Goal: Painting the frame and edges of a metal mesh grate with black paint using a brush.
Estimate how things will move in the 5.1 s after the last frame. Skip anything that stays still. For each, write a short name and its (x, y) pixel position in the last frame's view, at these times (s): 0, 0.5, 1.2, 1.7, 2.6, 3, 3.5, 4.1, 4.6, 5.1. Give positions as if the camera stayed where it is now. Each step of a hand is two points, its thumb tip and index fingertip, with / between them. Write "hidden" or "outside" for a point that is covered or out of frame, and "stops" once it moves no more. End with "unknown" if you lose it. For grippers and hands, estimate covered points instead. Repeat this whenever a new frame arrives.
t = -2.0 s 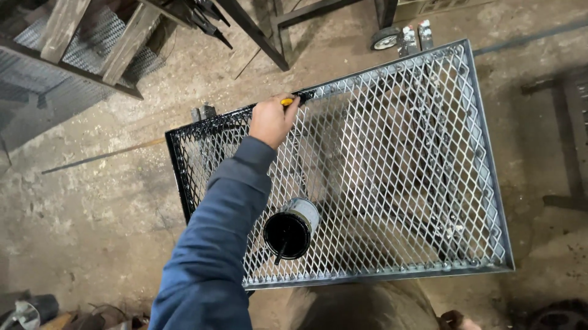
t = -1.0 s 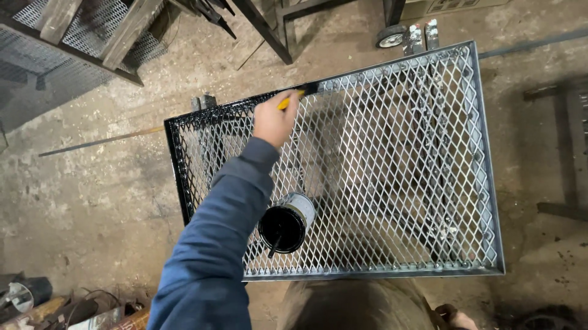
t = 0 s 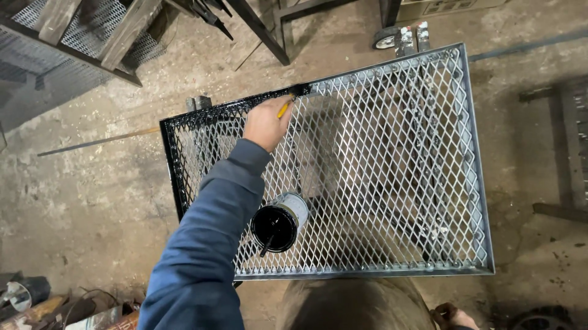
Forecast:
yellow-handled paintbrush: (290, 101) (260, 108) (290, 103) (261, 106) (259, 105) (290, 103) (285, 107) (222, 242) (268, 228) (273, 218)
left hand: (293, 107)/(291, 98) (265, 102)/(261, 103) (297, 112)/(294, 103) (267, 113)/(267, 103) (255, 100)/(252, 100) (287, 100)/(290, 98) (279, 110)/(277, 105) (209, 241)/(208, 236) (273, 232)/(270, 222) (277, 220)/(273, 212)
right hand: (432, 311)/(439, 309) (435, 308)/(441, 306) (433, 308)/(440, 305) (433, 305)/(440, 303) (433, 308)/(439, 305) (431, 304)/(439, 301) (433, 303)/(440, 302) (426, 304)/(425, 297) (421, 305)/(421, 299) (421, 305)/(421, 299)

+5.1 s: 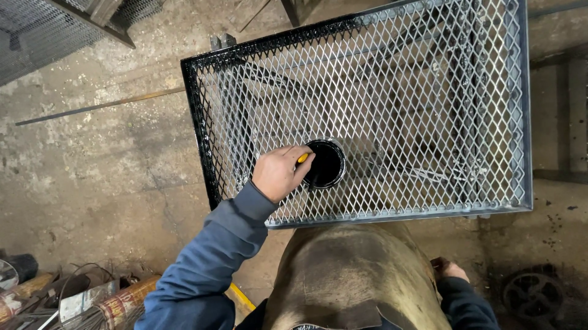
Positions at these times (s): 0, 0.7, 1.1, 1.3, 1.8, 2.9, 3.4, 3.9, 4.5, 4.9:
yellow-handled paintbrush: (308, 156) (263, 171) (291, 84) (337, 31) (352, 18) (352, 19) (356, 16) (369, 13) (371, 16) (358, 13)
left hand: (312, 158)/(308, 150) (250, 174)/(252, 167) (266, 82)/(274, 86) (328, 31)/(329, 30) (355, 18)/(349, 14) (357, 20)/(351, 16) (361, 15)/(356, 11) (376, 14)/(370, 10) (378, 16)/(368, 13) (366, 12)/(357, 11)
right hand: (432, 267)/(432, 262) (433, 262)/(432, 256) (435, 266)/(433, 261) (432, 271)/(430, 267) (434, 282)/(431, 277) (435, 274)/(436, 270) (436, 271)/(439, 267) stops

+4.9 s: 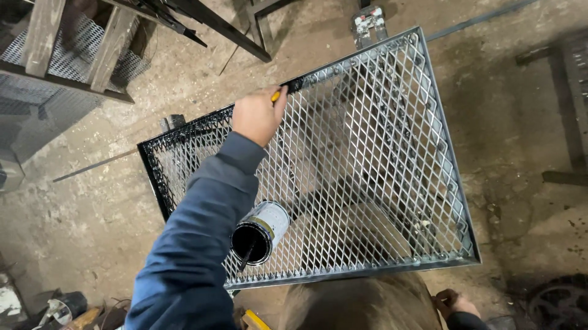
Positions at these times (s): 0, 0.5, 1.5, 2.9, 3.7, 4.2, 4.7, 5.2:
yellow-handled paintbrush: (282, 92) (248, 106) (269, 97) (202, 118) (231, 251) (246, 230) (246, 230) (200, 243)
left hand: (288, 92)/(282, 88) (254, 99)/(252, 99) (272, 104)/(274, 93) (204, 130)/(200, 120) (234, 255)/(229, 246) (247, 232)/(244, 224) (247, 234)/(244, 225) (175, 246)/(182, 243)
right hand: (433, 303)/(438, 301) (432, 297)/(438, 296) (434, 290)/(442, 289) (420, 306)/(427, 304) (418, 296)/(419, 293) (420, 298)/(420, 293) (418, 298)/(419, 294) (429, 289)/(427, 286)

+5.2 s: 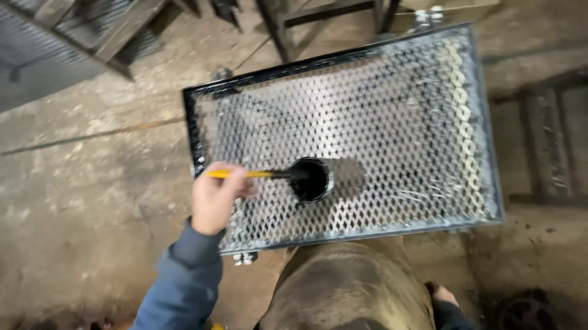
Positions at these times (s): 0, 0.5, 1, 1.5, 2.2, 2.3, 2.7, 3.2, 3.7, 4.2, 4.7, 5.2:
yellow-handled paintbrush: (259, 173) (364, 61) (375, 47) (399, 42) (379, 47) (388, 46) (397, 47) (389, 64) (382, 60) (398, 60) (401, 58) (400, 55)
left hand: (237, 171)/(240, 172) (359, 64)/(358, 58) (381, 47)/(375, 45) (407, 43)/(401, 40) (386, 46)/(377, 49) (395, 44)/(387, 46) (401, 46)/(394, 45) (396, 70)/(392, 59) (390, 61)/(381, 57) (397, 59)/(391, 58) (401, 60)/(396, 56) (404, 59)/(400, 52)
right hand: (426, 285)/(423, 283) (443, 278)/(444, 274) (456, 299)/(460, 298) (461, 287)/(464, 286) (462, 289)/(466, 290) (463, 284)/(467, 284) (465, 281)/(470, 282) (468, 275)/(473, 277) (467, 276)/(473, 278) (465, 280)/(470, 280) stops

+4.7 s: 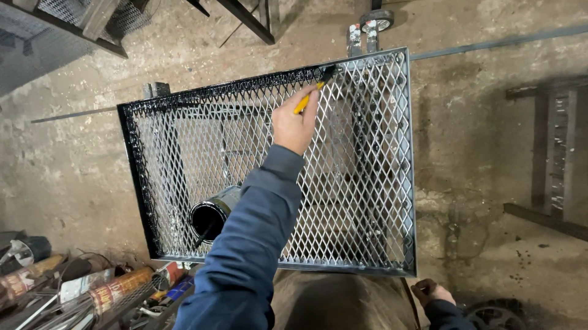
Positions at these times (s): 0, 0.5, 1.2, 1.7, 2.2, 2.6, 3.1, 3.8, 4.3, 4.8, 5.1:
yellow-handled paintbrush: (315, 90) (312, 87) (290, 97) (277, 93) (330, 89) (342, 85) (243, 134) (165, 252) (185, 224) (192, 217) (170, 225)
left hand: (313, 93)/(312, 85) (315, 93)/(312, 83) (292, 99)/(289, 87) (271, 91)/(270, 84) (330, 92)/(330, 85) (339, 89)/(338, 77) (241, 143)/(232, 127) (165, 255)/(157, 250) (186, 226)/(183, 220) (192, 221)/(189, 213) (161, 229)/(162, 221)
right hand: (411, 286)/(418, 286) (411, 287)/(419, 287) (413, 284)/(421, 284) (413, 281)/(423, 279) (412, 280)/(423, 280) (414, 282)/(421, 281) (414, 278)/(421, 278) (408, 288)/(412, 283) (412, 295)/(412, 291) (406, 297)/(410, 291) (405, 293)/(408, 287)

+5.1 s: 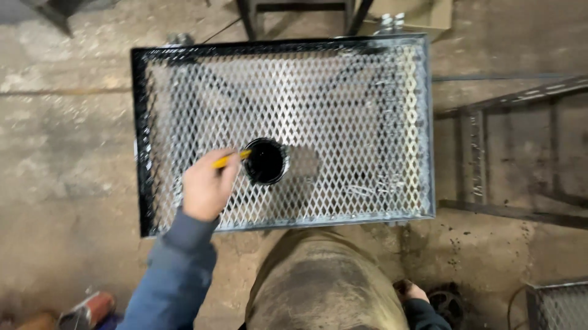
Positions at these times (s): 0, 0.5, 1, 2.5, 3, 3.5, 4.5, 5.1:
yellow-handled paintbrush: (243, 155) (219, 160) (386, 64) (401, 44) (383, 56) (410, 61) (364, 52) (407, 55)
left hand: (234, 158)/(233, 152) (168, 171)/(196, 171) (382, 69)/(377, 65) (405, 41)/(400, 39) (386, 60)/(378, 54) (406, 63)/(403, 57) (368, 53)/(364, 47) (411, 61)/(408, 51)
right hand: (395, 288)/(396, 283) (407, 278)/(413, 275) (420, 259)/(425, 256) (426, 263)/(429, 265) (427, 263)/(430, 265) stops

